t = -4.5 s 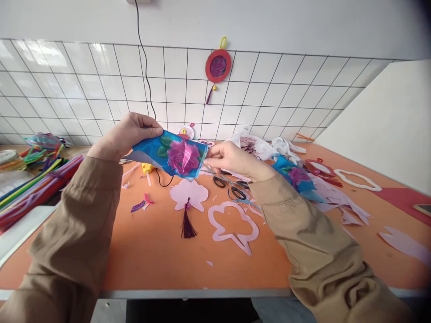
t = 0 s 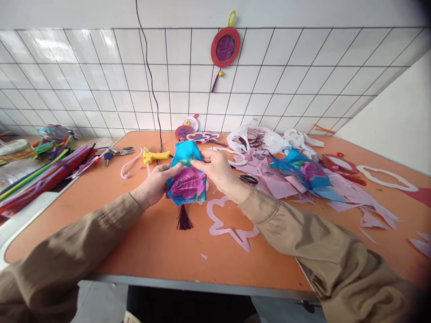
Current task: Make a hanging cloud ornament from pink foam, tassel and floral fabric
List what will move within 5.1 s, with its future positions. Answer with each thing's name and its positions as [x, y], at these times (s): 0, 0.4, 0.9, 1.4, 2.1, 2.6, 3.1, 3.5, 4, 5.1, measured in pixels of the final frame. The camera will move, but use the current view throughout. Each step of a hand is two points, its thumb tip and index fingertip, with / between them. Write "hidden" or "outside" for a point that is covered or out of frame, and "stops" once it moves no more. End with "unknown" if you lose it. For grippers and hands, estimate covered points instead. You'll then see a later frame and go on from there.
black-handled scissors with bright blades: hidden hidden hidden hidden [220, 171] [220, 171] [220, 171] [220, 171] [220, 172] [224, 146]
black-handled scissors: [246, 179] [246, 179] [246, 179] [246, 179] [246, 179] [239, 184] [264, 180] hidden hidden hidden
left hand: [188, 166]/[183, 177] [191, 174]/[183, 178] [188, 170]/[187, 174] [188, 169]/[184, 171] [180, 164]/[171, 171] stops
right hand: [189, 162]/[197, 165] [192, 159]/[203, 164] [191, 161]/[201, 167] [188, 164]/[195, 168] [243, 176]/[235, 174] [244, 186]/[235, 178] [275, 184]/[264, 182] [230, 168]/[224, 170] [231, 169]/[220, 166] [221, 161]/[221, 162]

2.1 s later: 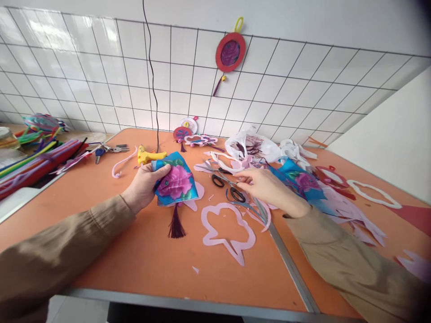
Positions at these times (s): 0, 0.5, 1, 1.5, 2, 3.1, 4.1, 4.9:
blue floral fabric piece: [175, 180] [176, 180] [175, 180] [175, 181] [175, 181] [174, 180] [168, 173] [159, 164]
black-handled scissors with bright blades: [217, 174] [217, 174] [217, 174] [217, 174] [216, 177] [224, 151] [202, 174] [202, 178]
black-handled scissors: [235, 191] [235, 191] [260, 189] hidden hidden hidden [260, 197] [260, 197]
left hand: [177, 167]/[166, 174] [177, 168]/[168, 174] [176, 169]/[168, 175] [176, 167]/[168, 173] [177, 168]/[166, 175] [175, 167]/[166, 173] [169, 159]/[157, 170] [155, 149]/[150, 158]
right hand: [239, 183]/[231, 179] [239, 193]/[231, 184] [270, 192]/[259, 190] [226, 174]/[220, 175] [228, 175]/[216, 171] [219, 166]/[218, 167] [220, 177]/[201, 176] [225, 190]/[201, 183]

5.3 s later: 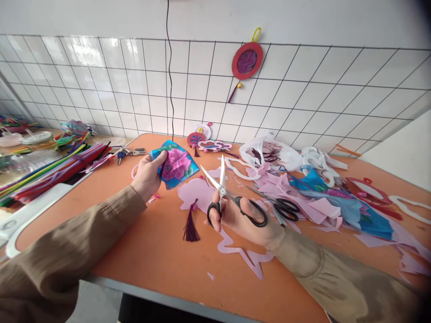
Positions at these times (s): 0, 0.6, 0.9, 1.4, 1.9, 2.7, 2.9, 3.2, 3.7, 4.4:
blue floral fabric piece: [175, 165] [179, 167] [179, 168] [188, 175] [189, 174] [186, 172] [184, 171] [185, 172] [184, 173] [191, 182]
black-handled scissors with bright blades: [224, 195] [221, 200] [224, 197] [222, 198] [223, 197] [222, 205] [220, 207] [220, 206] [219, 206] [223, 205]
left hand: [174, 150]/[165, 158] [175, 151]/[169, 158] [175, 150]/[169, 157] [186, 160]/[178, 168] [187, 160]/[176, 169] [182, 158]/[175, 165] [182, 159]/[174, 166] [184, 160]/[175, 167] [183, 158]/[174, 166] [189, 169]/[182, 175]
right hand: [245, 197]/[215, 205] [239, 199]/[211, 211] [242, 196]/[213, 208] [241, 198]/[215, 210] [237, 201]/[214, 208] [231, 211]/[215, 215] [237, 216]/[214, 219] [235, 216]/[212, 219] [242, 213]/[211, 220] [243, 212]/[210, 219]

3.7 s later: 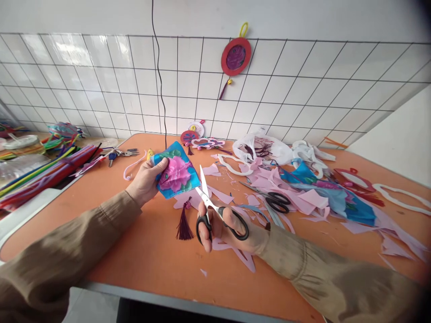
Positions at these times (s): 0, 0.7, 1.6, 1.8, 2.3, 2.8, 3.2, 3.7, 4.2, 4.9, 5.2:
blue floral fabric piece: [175, 172] [182, 181] [182, 180] [182, 182] [184, 186] [184, 186] [184, 186] [184, 186] [182, 187] [178, 193] [175, 193]
left hand: [174, 157]/[165, 166] [179, 168]/[173, 174] [179, 168]/[173, 175] [179, 169]/[173, 175] [180, 171]/[177, 174] [184, 176]/[182, 178] [182, 177]/[182, 177] [182, 178]/[183, 178] [182, 179]/[181, 180] [180, 186]/[182, 185] [178, 184]/[181, 183]
right hand: [231, 208]/[202, 218] [230, 207]/[201, 216] [220, 212]/[206, 216] [218, 212]/[205, 216] [226, 215]/[204, 216] [229, 210]/[207, 215] [224, 207]/[208, 214] [220, 205]/[208, 214] [232, 209]/[206, 216] [227, 207]/[208, 213] [222, 208]/[211, 212]

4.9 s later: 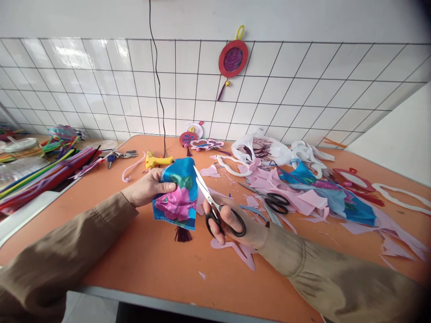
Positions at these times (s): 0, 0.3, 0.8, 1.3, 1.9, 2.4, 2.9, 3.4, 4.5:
blue floral fabric piece: [176, 195] [173, 195] [169, 196] [165, 198] [164, 199] [166, 201] stops
left hand: [178, 188]/[181, 187] [175, 185]/[179, 184] [171, 187]/[176, 186] [166, 189]/[171, 188] [165, 190]/[169, 189] [169, 194]/[174, 194] [172, 200]/[174, 202] [171, 199]/[177, 200] [170, 197]/[176, 196]
right hand: [225, 208]/[206, 214] [220, 209]/[209, 214] [208, 221]/[209, 216] [203, 219]/[210, 220] [209, 216]/[210, 221] [223, 215]/[211, 221] [223, 221]/[210, 224] [211, 226]/[210, 225] [205, 223]/[209, 223]

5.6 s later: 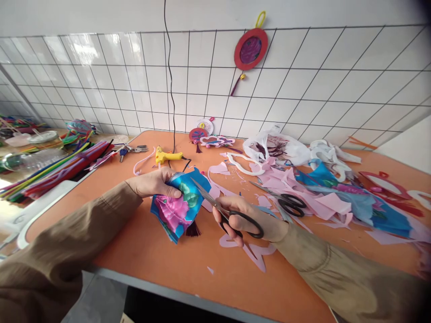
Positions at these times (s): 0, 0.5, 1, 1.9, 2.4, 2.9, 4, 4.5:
blue floral fabric piece: [179, 204] [179, 205] [177, 205] [176, 208] [178, 212] [179, 218] [175, 221] [177, 222]
black-handled scissors with bright blades: [218, 206] [216, 206] [216, 206] [216, 207] [217, 207] [216, 212] [216, 214] [216, 216]
left hand: [182, 199]/[189, 198] [183, 200]/[187, 199] [182, 200]/[189, 199] [183, 202]/[187, 201] [184, 206]/[188, 207] [187, 215]/[191, 215] [182, 218]/[186, 217] [182, 220]/[186, 218]
right hand: [228, 223]/[219, 222] [220, 228]/[222, 223] [219, 226]/[222, 223] [226, 226]/[221, 224] [223, 229]/[220, 225] [223, 237]/[219, 228] [218, 231]/[223, 229] [220, 245]/[220, 230]

